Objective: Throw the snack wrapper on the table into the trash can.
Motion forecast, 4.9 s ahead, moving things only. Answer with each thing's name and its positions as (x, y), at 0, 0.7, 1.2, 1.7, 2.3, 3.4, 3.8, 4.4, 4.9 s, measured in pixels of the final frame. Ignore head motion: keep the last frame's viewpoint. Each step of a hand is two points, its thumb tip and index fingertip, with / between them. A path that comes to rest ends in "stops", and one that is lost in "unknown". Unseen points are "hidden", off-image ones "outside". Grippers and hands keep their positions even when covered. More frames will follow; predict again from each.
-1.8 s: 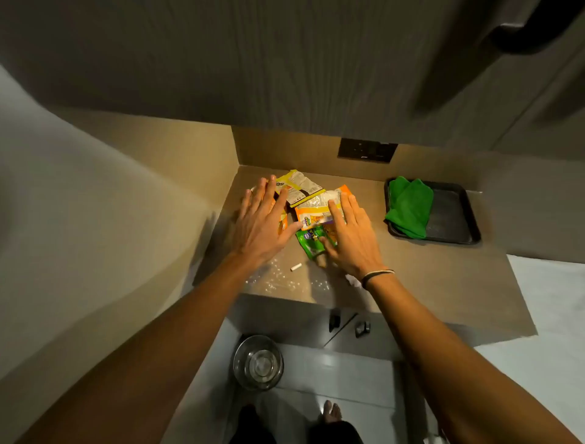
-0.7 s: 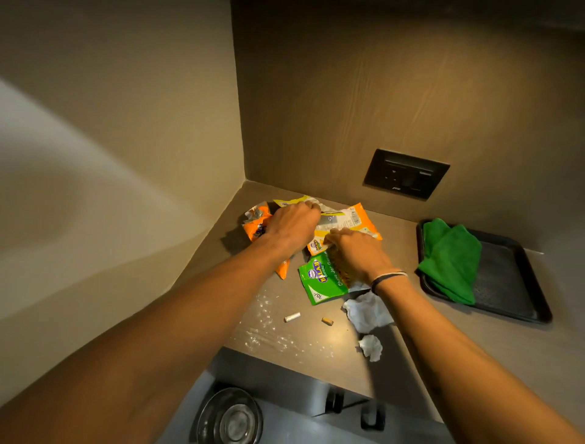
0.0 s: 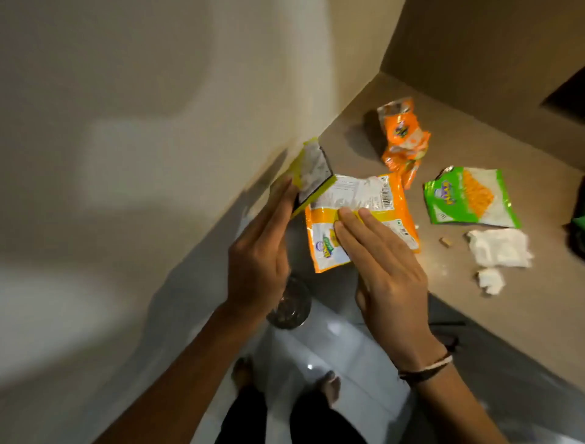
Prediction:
yellow and white snack wrapper: (309, 174) (272, 299) (287, 299) (284, 294) hidden hidden hidden hidden hidden
flat orange and white snack wrapper: (358, 218) (289, 318) (294, 305) (292, 299) hidden hidden hidden hidden hidden
crumpled orange snack wrapper: (403, 140) (403, 140) (403, 140) (403, 140) (403, 140) (343, 152) (265, 308) (283, 314) (279, 300)
green snack wrapper: (471, 197) (471, 197) (471, 197) (471, 197) (471, 197) (417, 171) (294, 300) (308, 307) (287, 313)
left hand: (272, 217)/(283, 189) (264, 318)/(266, 301) (284, 315)/(286, 303) (283, 316)/(284, 292) (313, 239)/(295, 194) (355, 166)/(337, 129) (272, 322)/(262, 295) (287, 312)/(280, 290) (281, 336)/(280, 305)
right hand: (373, 249)/(348, 224) (299, 333)/(288, 317) (291, 321)/(286, 311) (299, 317)/(302, 295) (353, 259)/(373, 229) (420, 192)/(427, 150) (295, 326)/(292, 302) (296, 308)/(292, 294) (301, 329)/(310, 309)

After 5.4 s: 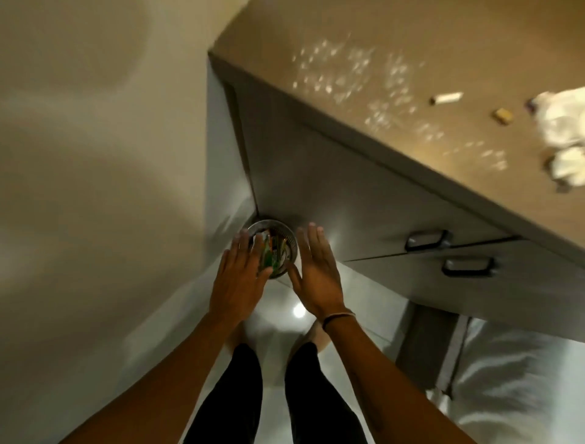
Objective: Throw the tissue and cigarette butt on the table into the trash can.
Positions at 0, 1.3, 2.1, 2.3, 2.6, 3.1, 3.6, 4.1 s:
large white tissue: (563, 116) outside (259, 259) (266, 250) (261, 246) stops
small white tissue: (569, 166) outside (277, 267) (279, 257) (272, 254) hidden hidden hidden
white cigarette butt: (447, 98) (447, 98) (447, 98) (447, 98) (447, 98) (447, 98) (447, 98) (463, 77)
brown cigarette butt: (503, 115) (503, 115) (503, 115) (503, 115) (503, 115) (503, 115) (503, 115) (482, 116)
left hand: (271, 268)/(255, 233) (541, 123)/outside (250, 275)/(251, 265) (260, 265)/(259, 252) (255, 267)/(254, 247) (288, 244)/(275, 213) (447, 119)/(445, 47) (435, 109)/(442, 103)
right hand: (286, 262)/(304, 228) (583, 182)/outside (281, 267)/(281, 266) (280, 259)/(280, 254) (278, 261)/(281, 247) (297, 247)/(311, 214) (537, 163)/(581, 104) (493, 126)/(490, 115)

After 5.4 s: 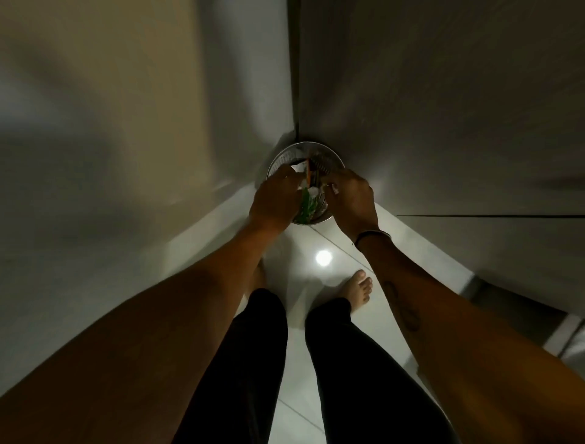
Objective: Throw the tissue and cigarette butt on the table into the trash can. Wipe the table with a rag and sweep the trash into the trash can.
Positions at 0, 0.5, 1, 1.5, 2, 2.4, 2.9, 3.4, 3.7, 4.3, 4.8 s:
green rag: hidden hidden hidden hidden hidden hidden hidden (329, 206) (325, 187) (336, 213) hidden
metal mesh trash can: (306, 182) (306, 182) (306, 182) (306, 182) (306, 182) (306, 182) (306, 182) (306, 182) (306, 183) (305, 207) (411, 214)
left hand: (299, 187)/(300, 176) (318, 218)/(308, 164) unknown
right hand: (329, 184)/(323, 183) (371, 201)/(384, 164) unknown

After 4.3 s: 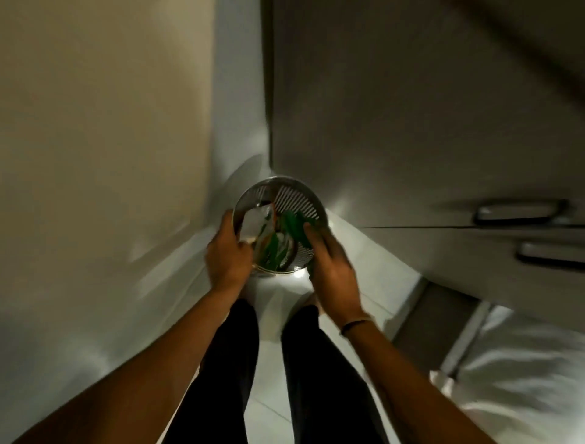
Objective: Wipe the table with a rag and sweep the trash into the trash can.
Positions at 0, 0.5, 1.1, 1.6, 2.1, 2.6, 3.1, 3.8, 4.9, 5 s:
green rag: (302, 229) hidden outside outside hidden outside outside outside outside outside
metal mesh trash can: (279, 225) (357, 252) (389, 113) (334, 104) (321, 84) (318, 79) (308, 96) (307, 117) (284, 129) (280, 125)
left hand: (245, 239)/(234, 210) (236, 249)/(230, 197) (215, 174)/(224, 109) (184, 150)/(206, 122) (179, 142)/(198, 112) (180, 157)/(198, 122) (165, 145)/(191, 109) (197, 117)/(208, 105) (203, 132)/(195, 117) (198, 135)/(195, 117)

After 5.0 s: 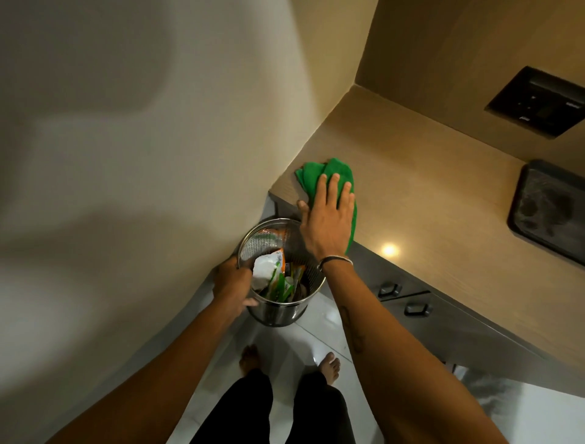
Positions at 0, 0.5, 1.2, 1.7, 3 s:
green rag: (329, 188) (284, 225) (290, 311) (296, 304) (373, 278)
metal mesh trash can: (281, 268) (278, 271) (277, 320) (283, 313) (277, 324)
left hand: (255, 268)/(252, 260) (250, 272)/(252, 259) (251, 322)/(252, 316) (267, 322)/(265, 312) (350, 270)/(344, 226)
right hand: (299, 204)/(323, 180) (290, 247)/(268, 232) (299, 325)/(298, 306) (300, 311)/(300, 301) (383, 282)/(391, 260)

